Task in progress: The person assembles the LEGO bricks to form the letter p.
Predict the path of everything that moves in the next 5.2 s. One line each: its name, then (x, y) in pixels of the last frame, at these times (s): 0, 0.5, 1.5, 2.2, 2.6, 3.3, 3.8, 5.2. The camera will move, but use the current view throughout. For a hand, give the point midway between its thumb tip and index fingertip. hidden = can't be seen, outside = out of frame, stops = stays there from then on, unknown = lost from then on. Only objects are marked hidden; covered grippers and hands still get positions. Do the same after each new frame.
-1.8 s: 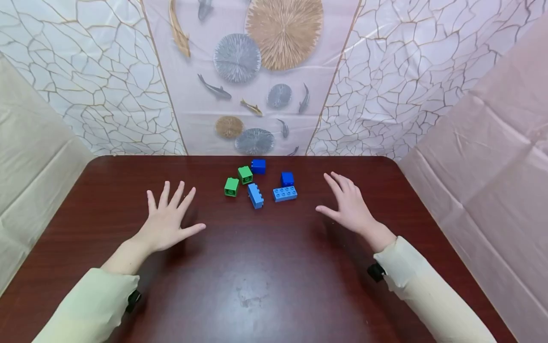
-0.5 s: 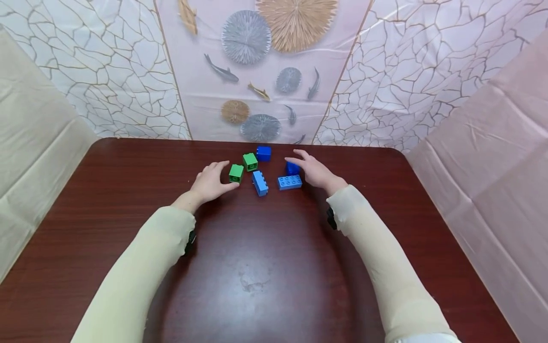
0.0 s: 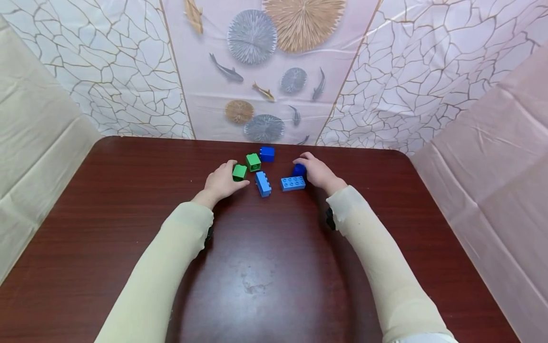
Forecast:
green square brick: (240, 172) (236, 172) (227, 192) (247, 212) (259, 218) (266, 220) (268, 220) (268, 225)
dark blue square brick: (299, 171) (306, 168) (326, 161) (329, 165) (325, 168) (300, 179) (278, 200) (271, 211)
left hand: (248, 171) (243, 173) (234, 193) (252, 213) (265, 220) (273, 221) stops
right hand: (305, 167) (313, 166) (332, 161) (336, 164) (330, 166) (306, 178) (283, 198) (274, 210)

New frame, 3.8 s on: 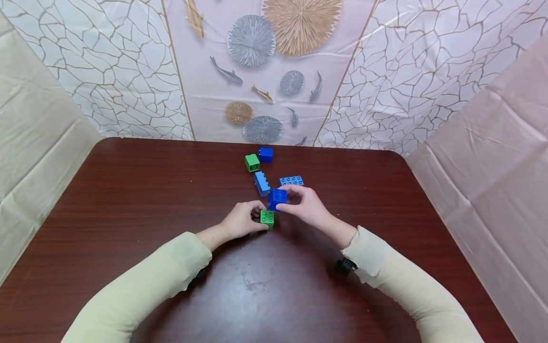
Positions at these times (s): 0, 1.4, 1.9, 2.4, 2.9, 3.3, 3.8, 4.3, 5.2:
dark blue square brick: (277, 199) (270, 210) stops
right hand: (282, 197) (273, 209) (273, 211) (273, 211) (273, 211) (274, 206) (273, 208) (276, 207) (300, 175)

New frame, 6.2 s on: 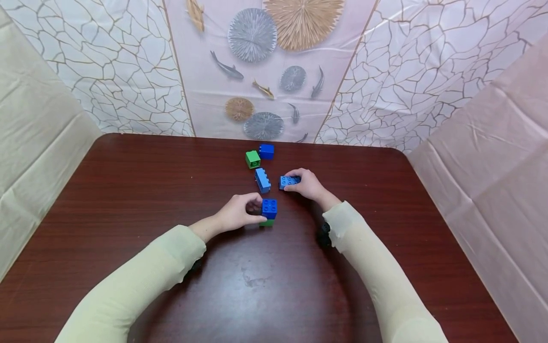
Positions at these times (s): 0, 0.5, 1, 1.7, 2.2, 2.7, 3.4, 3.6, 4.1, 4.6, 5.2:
light blue flat 2x4 brick: (290, 181) (292, 179) (294, 177) (287, 185) (277, 197) (277, 200) stops
right hand: (289, 182) (292, 178) (292, 175) (283, 183) (274, 195) (274, 198) (274, 202) (274, 202) (270, 201) (279, 201) (285, 201)

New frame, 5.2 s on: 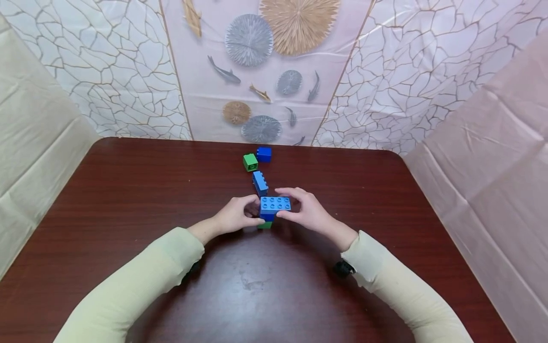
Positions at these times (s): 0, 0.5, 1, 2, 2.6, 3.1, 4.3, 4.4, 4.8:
green square brick: (265, 225) (260, 228) (257, 227) stops
green square brick: (250, 162) (250, 162) (250, 162) (250, 162) (250, 162) (249, 163) (267, 151) (267, 149) (275, 149)
right hand: (282, 203) (281, 208) (278, 208) (269, 162) (257, 162) (256, 162) (271, 150) (272, 148) (280, 148)

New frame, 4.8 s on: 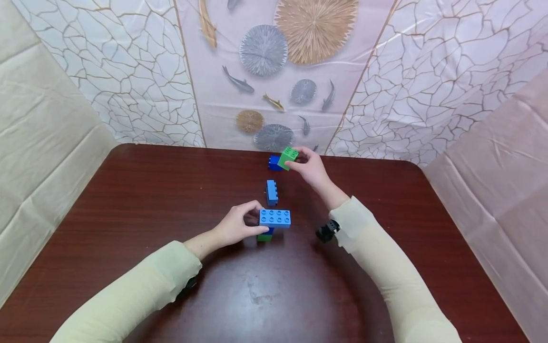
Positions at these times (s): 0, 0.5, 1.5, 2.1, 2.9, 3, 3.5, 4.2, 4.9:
green square brick: (288, 158) (281, 175) (271, 206) (270, 210) stops
right hand: (292, 156) (285, 172) (274, 205) (273, 210) (273, 205) (272, 204) (271, 207) (274, 202) (288, 162)

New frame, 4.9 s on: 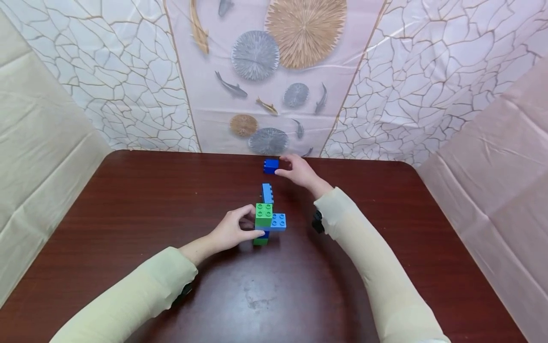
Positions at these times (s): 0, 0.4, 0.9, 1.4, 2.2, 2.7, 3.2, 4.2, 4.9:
dark blue square brick: (271, 166) (269, 165) (271, 168) (276, 173) (285, 169) (292, 174) (291, 193) (286, 213) (287, 214)
right hand: (283, 165) (277, 164) (277, 168) (283, 173) (291, 169) (297, 174) (296, 193) (291, 212) (289, 216)

